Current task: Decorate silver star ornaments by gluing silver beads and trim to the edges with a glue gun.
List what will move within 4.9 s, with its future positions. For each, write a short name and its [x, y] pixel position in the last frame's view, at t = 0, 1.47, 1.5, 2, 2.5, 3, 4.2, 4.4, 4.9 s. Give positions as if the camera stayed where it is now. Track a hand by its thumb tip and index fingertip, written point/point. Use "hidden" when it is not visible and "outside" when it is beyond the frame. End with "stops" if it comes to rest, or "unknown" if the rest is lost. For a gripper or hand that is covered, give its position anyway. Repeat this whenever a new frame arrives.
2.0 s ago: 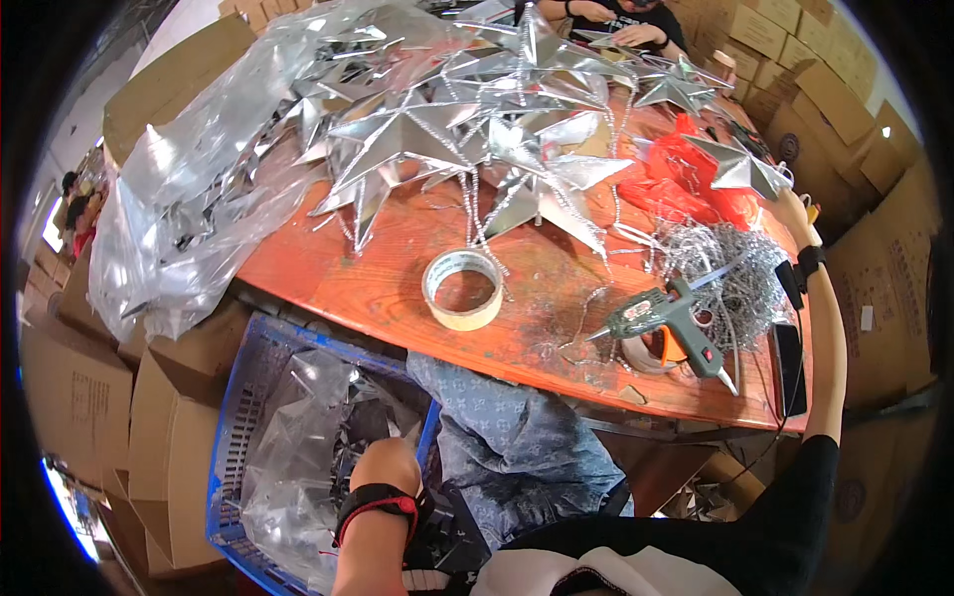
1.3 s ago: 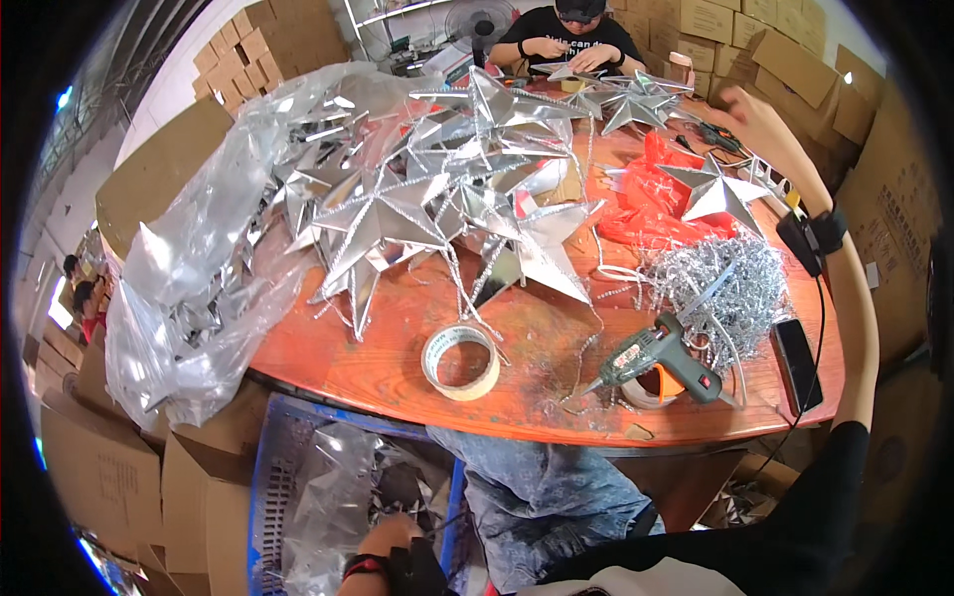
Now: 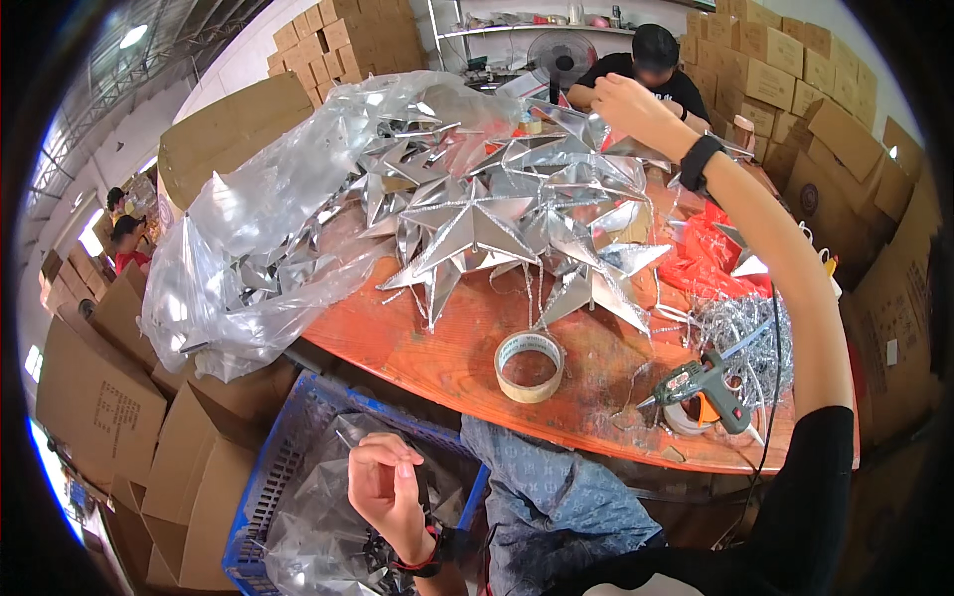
large silver star ornament: hidden [525, 317] [527, 316] [532, 326] [527, 325] [509, 338] [519, 348] stops
dark green hot glue gun: [698, 381] [698, 381] [698, 381] [698, 381] [698, 381] [698, 381] [670, 444] stops
silver bead strand: hidden hidden hidden [623, 368] [612, 383] [594, 386] [611, 408] stops
left hand: [407, 455]/[395, 457] [460, 433]/[449, 415] [462, 431]/[451, 415] [437, 441]/[452, 445] [411, 471]/[434, 492] [446, 469]/[451, 475] [561, 485]/[566, 477] stops
right hand: [613, 112]/[608, 108] [607, 310]/[607, 281] [609, 311]/[608, 282] [614, 342]/[590, 300] [615, 349]/[604, 326] [614, 371]/[595, 332] [668, 479]/[666, 441] [664, 477]/[660, 444] [669, 478]/[674, 429]

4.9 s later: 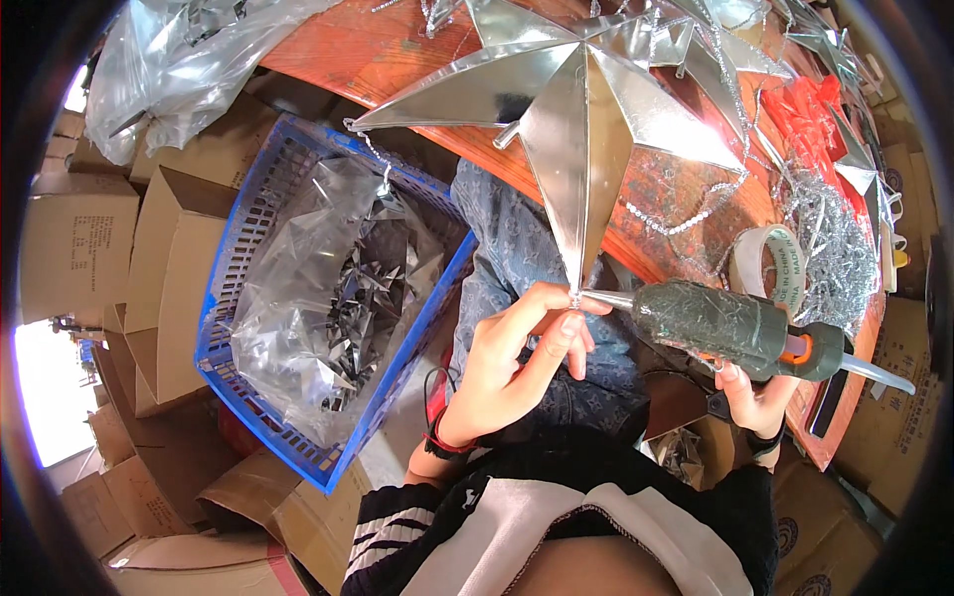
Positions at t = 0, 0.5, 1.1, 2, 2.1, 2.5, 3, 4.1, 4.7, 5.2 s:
dark green hot glue gun: [730, 328] [732, 325] [768, 218] [783, 156] [777, 123] [763, 96] [753, 96] [842, 279] [783, 272] [791, 274]
left hand: [572, 321]/[593, 308] [573, 325]/[593, 308] [565, 324]/[563, 335] [559, 307]/[561, 311] [555, 306]/[557, 309] [544, 297]/[546, 301] [544, 299]/[549, 296] outside outside outside
right hand: [711, 368]/[747, 304] [718, 359]/[741, 309] [755, 279]/[774, 233] [772, 219]/[777, 196] [770, 173]/[761, 200] [751, 153]/[757, 168] [757, 144]/[752, 159] [832, 326]/[828, 314] [813, 308]/[813, 303] [609, 352]/[611, 339]

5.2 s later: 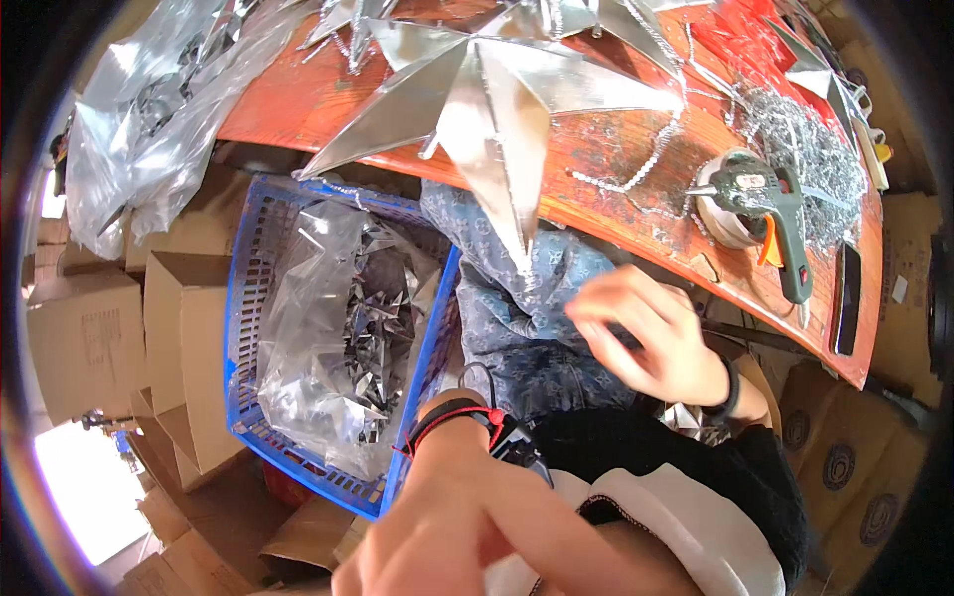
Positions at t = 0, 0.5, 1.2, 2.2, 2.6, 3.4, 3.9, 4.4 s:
silver bead strand: [531, 298] [552, 302] [560, 328] [626, 362] [564, 301] [536, 144] [513, 156] [519, 161]
left hand: outside [329, 270]/[363, 311] outside [269, 307]/[326, 344] [325, 239]/[352, 275] [436, 137]/[429, 96] [404, 130]/[411, 90] [462, 136]/[478, 96]
right hand: [587, 323]/[583, 310] [559, 347]/[564, 319] [579, 420]/[576, 418] [724, 453]/[707, 462] [781, 329]/[753, 315] [565, 0]/outside [487, 33]/[501, 22] [495, 48]/[502, 39]

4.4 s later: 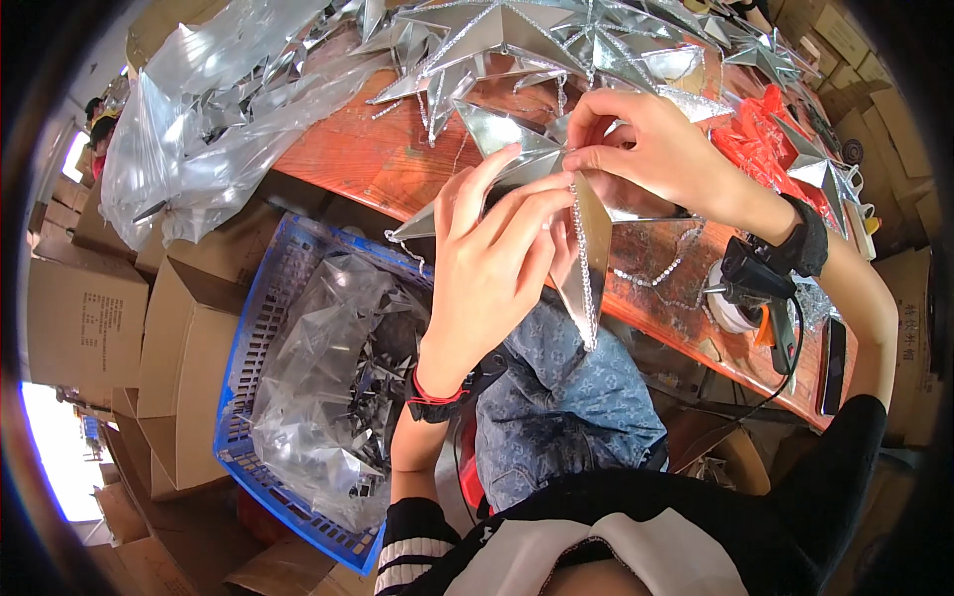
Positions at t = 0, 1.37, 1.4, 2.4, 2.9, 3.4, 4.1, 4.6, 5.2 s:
large silver star ornament: [566, 167] [566, 159] [566, 159] [562, 159] [554, 161] [552, 163] [558, 154] [556, 137] [544, 191]
silver bead strand: [583, 256] [582, 254] [582, 254] [582, 255] [568, 258] [562, 241] [552, 242] [467, 209] [453, 218]
silver bead strand: [668, 271] [668, 271] [668, 271] [668, 271] [668, 271] [668, 271] [685, 272] [669, 302] [643, 343]
left hand: [541, 229]/[561, 198] [553, 229]/[565, 204] [553, 229]/[566, 204] [551, 225]/[566, 202] [536, 224]/[551, 198] [456, 297]/[454, 281] [589, 272]/[514, 250] [493, 241]/[447, 199] [443, 269]/[414, 217]
right hand: [576, 157]/[580, 149] [583, 144]/[580, 138] [584, 143]/[582, 136] [597, 149]/[584, 142] [790, 110]/[776, 129] [611, 492]/[616, 475] [601, 417]/[612, 410] [582, 439]/[585, 430] [577, 445]/[583, 437]

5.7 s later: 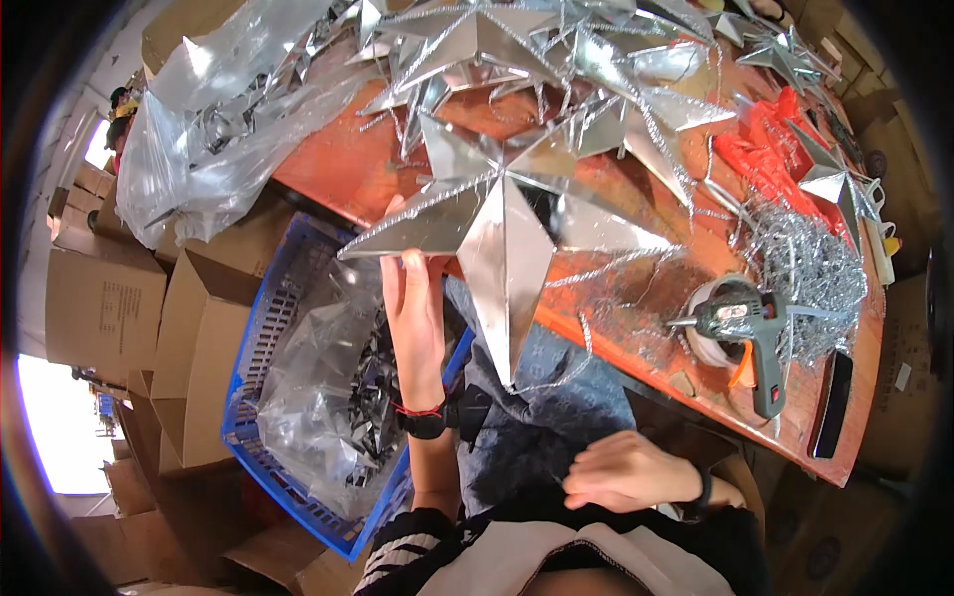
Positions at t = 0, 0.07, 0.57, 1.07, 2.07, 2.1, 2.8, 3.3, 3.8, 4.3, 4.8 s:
large silver star ornament: [502, 185] [493, 192] [504, 194] [504, 194] [505, 201] [505, 201] [504, 202] [515, 194] [495, 203] stops
dark green hot glue gun: [744, 316] [744, 316] [744, 311] [825, 322] [682, 378] [682, 378] [679, 373] [683, 280] [680, 271] [677, 209] [649, 159]
silver bead strand: [574, 368] [567, 373] [555, 371] [516, 413] [539, 389] [539, 389] [538, 389] [545, 397] [539, 398] [532, 397] [526, 392]
left hand: [409, 251]/[401, 208] [402, 262]/[396, 223] [490, 389]/[533, 380] [514, 451]/[524, 464] [532, 407]/[539, 400] [531, 407]/[539, 401] [530, 405]/[544, 398] [535, 397]/[550, 393] [530, 390]/[547, 382] [534, 388]/[540, 390] [528, 387]/[539, 376]
right hand: [570, 508]/[582, 492] [602, 530]/[614, 509] [772, 352]/[786, 329] [827, 367]/[840, 324] [687, 421]/[695, 359] [687, 419]/[695, 359] [685, 411]/[701, 351] [682, 333]/[694, 308] [683, 313]/[693, 280] [683, 264]/[680, 249] [645, 206]/[655, 230]

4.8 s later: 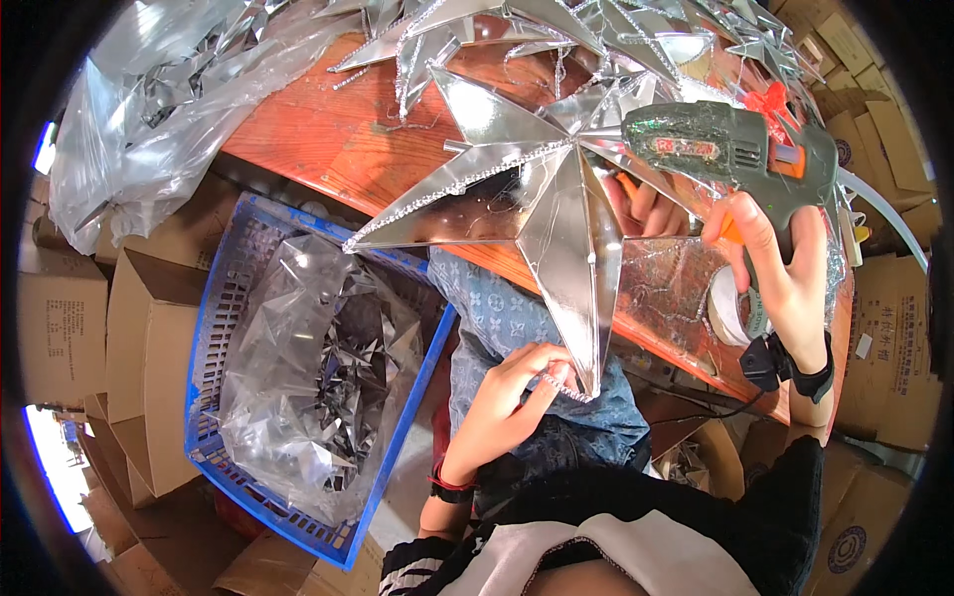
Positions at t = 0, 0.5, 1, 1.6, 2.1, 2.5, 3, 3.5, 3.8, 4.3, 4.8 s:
dark green hot glue gun: [730, 153] [728, 161] [731, 182] [792, 280] [749, 290] stops
silver bead strand: [559, 384] [559, 383] [558, 382] [543, 407] [542, 405] [510, 390] [546, 390] [553, 384] [552, 380] [556, 381] [582, 454]
left hand: [559, 379]/[569, 366] [559, 373]/[569, 365] [558, 372]/[567, 364] [548, 426]/[553, 412] [557, 422]/[562, 431] [537, 414]/[541, 429] [567, 419]/[584, 437] [573, 409]/[598, 414] [565, 399]/[599, 403] [572, 400]/[604, 393] [514, 387]/[570, 353]
right hand: [733, 202]/[726, 223] [735, 208]/[734, 241] [736, 233]/[728, 253] [805, 312]/[797, 302] [789, 311]/[791, 307] [695, 456]/[695, 453] [634, 415]/[635, 414] [622, 421]/[625, 416] [612, 427]/[617, 419] [595, 445]/[593, 431] [649, 519]/[643, 521]

